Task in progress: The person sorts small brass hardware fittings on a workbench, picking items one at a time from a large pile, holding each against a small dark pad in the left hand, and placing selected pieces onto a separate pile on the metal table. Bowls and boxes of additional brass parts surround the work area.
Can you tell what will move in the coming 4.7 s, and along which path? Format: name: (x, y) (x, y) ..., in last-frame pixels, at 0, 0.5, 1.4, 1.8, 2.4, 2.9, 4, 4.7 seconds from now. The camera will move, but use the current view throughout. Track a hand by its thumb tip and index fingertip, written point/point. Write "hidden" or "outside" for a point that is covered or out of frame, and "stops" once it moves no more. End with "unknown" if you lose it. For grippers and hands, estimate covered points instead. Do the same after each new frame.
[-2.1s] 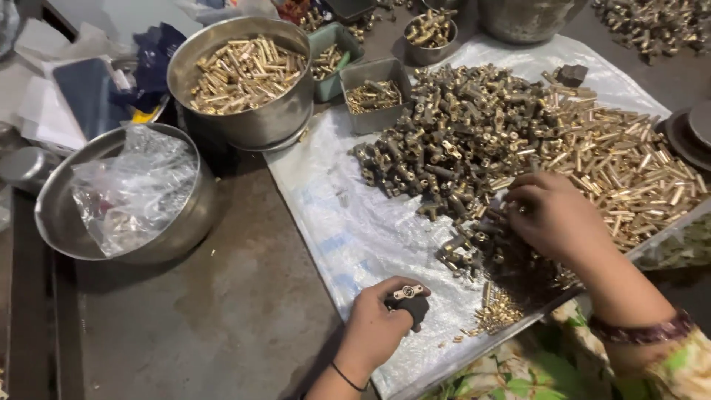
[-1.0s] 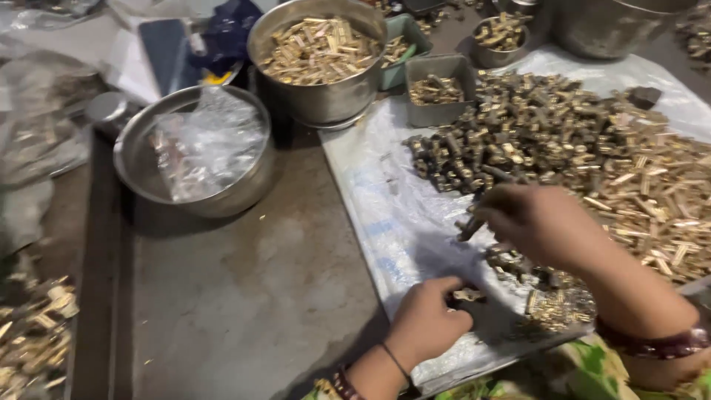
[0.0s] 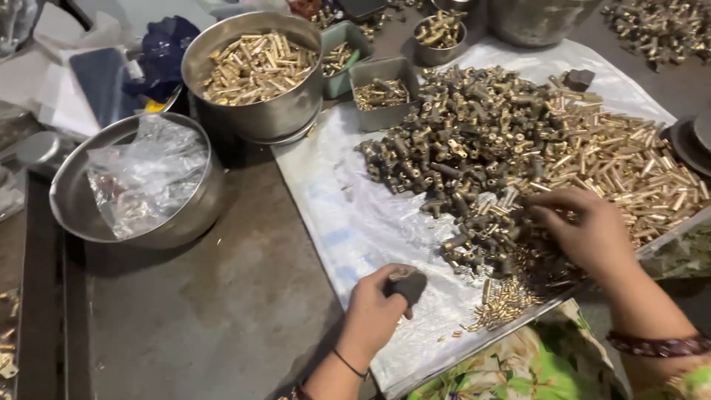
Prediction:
flanged brass fitting: (401, 274) (400, 277) (414, 287) (416, 289) (379, 297) (392, 314) hidden hidden
left hand: (405, 298)/(420, 276) (413, 289)/(421, 276) (411, 304)/(420, 277) (421, 306)/(431, 289) (381, 253)/(398, 267) (390, 257)/(404, 281) (388, 276)/(400, 264) (401, 287)/(406, 260)
right hand: (545, 206)/(544, 193) (503, 214)/(499, 206) (432, 266)/(429, 263) (430, 278)/(433, 269) (438, 300)/(419, 284) (417, 287)/(410, 272) (434, 252)/(428, 232) (427, 260)/(419, 244)

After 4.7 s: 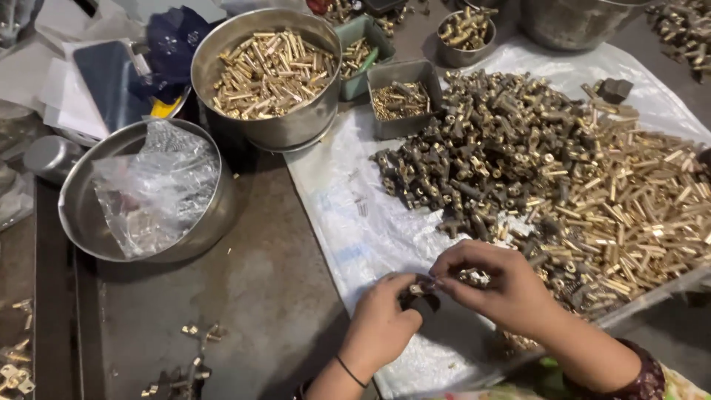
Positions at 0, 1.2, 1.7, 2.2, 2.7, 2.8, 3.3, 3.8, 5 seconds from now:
flanged brass fitting: (420, 289) (442, 303) (441, 313) (429, 327) (416, 341) (415, 333) (425, 339) (251, 344) (187, 366)
left hand: (414, 311)/(421, 281) (444, 319)/(445, 296) (443, 332)/(447, 311) (437, 312)/(443, 313) (410, 299)/(428, 324) (414, 295)/(431, 330) (418, 297)/(432, 324) (277, 347)/(265, 327) (428, 299)/(416, 280)
right hand: (445, 287)/(437, 268) (466, 288)/(459, 278) (464, 290)/(456, 281) (467, 318)/(459, 299) (455, 343)/(444, 325) (454, 333)/(444, 319) (446, 335)/(438, 322) (510, 278)/(506, 262) (498, 255)/(506, 243)

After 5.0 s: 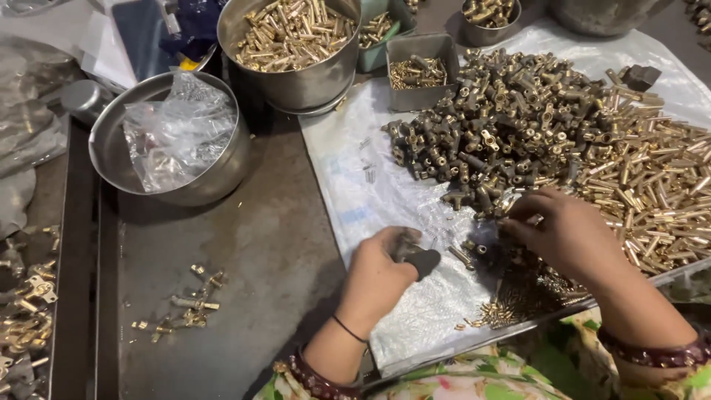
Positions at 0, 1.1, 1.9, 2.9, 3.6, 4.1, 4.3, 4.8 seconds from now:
flanged brass fitting: (404, 247) (402, 263) (406, 261) (389, 247) (401, 254) (408, 273) (400, 257) (383, 251)
left hand: (428, 263)/(418, 245) (412, 268)/(414, 240) (421, 272)/(422, 253) (416, 253)/(409, 242) (420, 262)/(421, 248) (416, 254)/(425, 261) (401, 239)/(417, 250) (379, 226)/(399, 249)
right hand: (503, 227)/(513, 217) (421, 255)/(417, 242) (434, 251)/(430, 237) (612, 168)/(617, 151) (427, 231)/(421, 225) (429, 250)/(419, 235) (472, 206)/(467, 197) (452, 225)/(445, 209)

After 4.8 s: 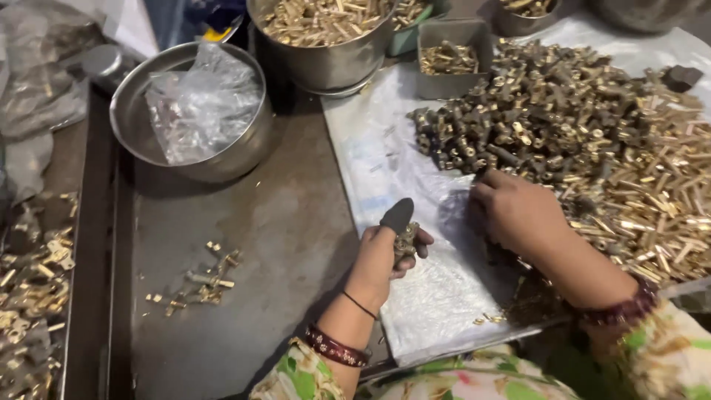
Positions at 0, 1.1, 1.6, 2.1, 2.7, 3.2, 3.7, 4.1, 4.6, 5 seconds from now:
flanged brass fitting: (407, 241) (411, 251) (418, 250) (412, 237) (407, 233) (365, 216) (375, 223) (385, 221) (389, 224) (395, 225)
short brass rod: hidden hidden hidden hidden (404, 214) (350, 198) (358, 205) (375, 211) (381, 213) (386, 216)
left hand: (404, 215)/(424, 240) (404, 218)/(418, 243) (413, 222)/(431, 248) (392, 210)/(421, 238) (384, 211)/(417, 237) (376, 210)/(383, 208) (372, 205)/(386, 207) (397, 224)/(403, 221) (408, 231)/(407, 221) (405, 230)/(409, 219)
right hand: (478, 220)/(471, 203) (434, 247)/(434, 232) (454, 247)/(453, 231) (615, 215)/(609, 198) (428, 243)/(418, 235) (410, 291)/(403, 281) (417, 281)/(410, 269) (422, 258)/(420, 243) stops

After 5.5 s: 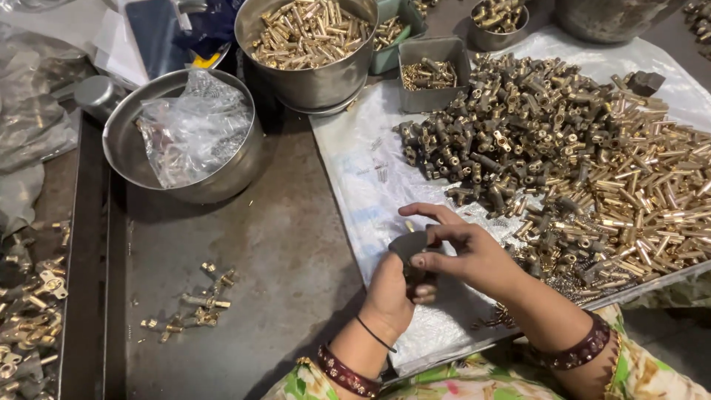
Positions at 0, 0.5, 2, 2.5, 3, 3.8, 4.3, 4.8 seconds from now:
flanged brass fitting: (416, 242) (415, 241) (395, 231) (400, 238) (251, 261) stops
flanged brass fitting: hidden hidden hidden hidden (480, 232) (426, 245) (437, 260) (431, 254)
short brass rod: (409, 227) (407, 230) (385, 223) (325, 238) (263, 254) stops
left hand: (410, 234)/(427, 244) (417, 241)/(434, 251) (400, 237)/(412, 235) (391, 252)/(400, 242) (392, 261)/(381, 206) (447, 259)/(441, 245) (442, 280)/(449, 252) (439, 268)/(449, 249)
right hand: (420, 263)/(423, 257) (424, 270)/(419, 263) (427, 271)/(424, 255) (458, 265)/(459, 254) (492, 242)/(492, 223) (490, 230)/(482, 220) (456, 262)/(453, 254) (480, 249)/(484, 229)

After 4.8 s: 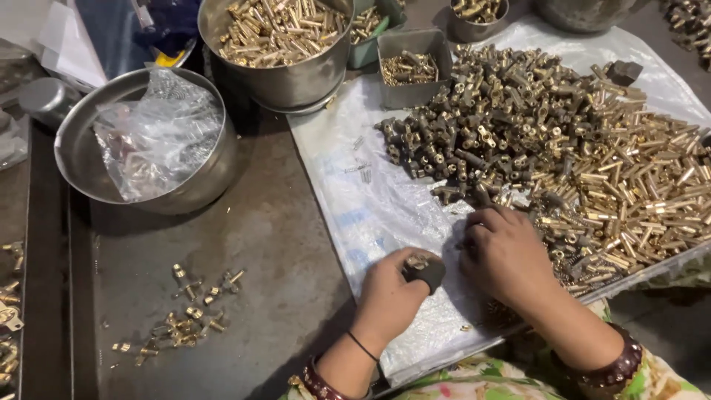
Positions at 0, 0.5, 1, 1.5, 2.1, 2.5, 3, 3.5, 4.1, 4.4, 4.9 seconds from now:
flanged brass fitting: (417, 263) (430, 273) (436, 279) (430, 276) (423, 273) (415, 271) (426, 287) (421, 294) (398, 259) (418, 261) (418, 258)
left hand: (425, 278)/(435, 257) (446, 294)/(442, 275) (442, 293)/(448, 269) (446, 293)/(451, 288) (417, 247)/(439, 284) (404, 240)/(427, 278) (414, 255)/(433, 281) (426, 257)/(441, 280) (410, 267)/(419, 250) (422, 282)/(431, 250) (436, 274)/(444, 254)
right hand: (466, 254)/(469, 234) (463, 260)/(452, 254) (451, 271)/(456, 263) (452, 275)/(446, 270) (480, 271)/(468, 259) (457, 262)/(450, 245) (441, 282)/(442, 262) (481, 211)/(488, 182) (439, 248)/(436, 230) (441, 261)/(437, 248) (503, 208)/(500, 193)

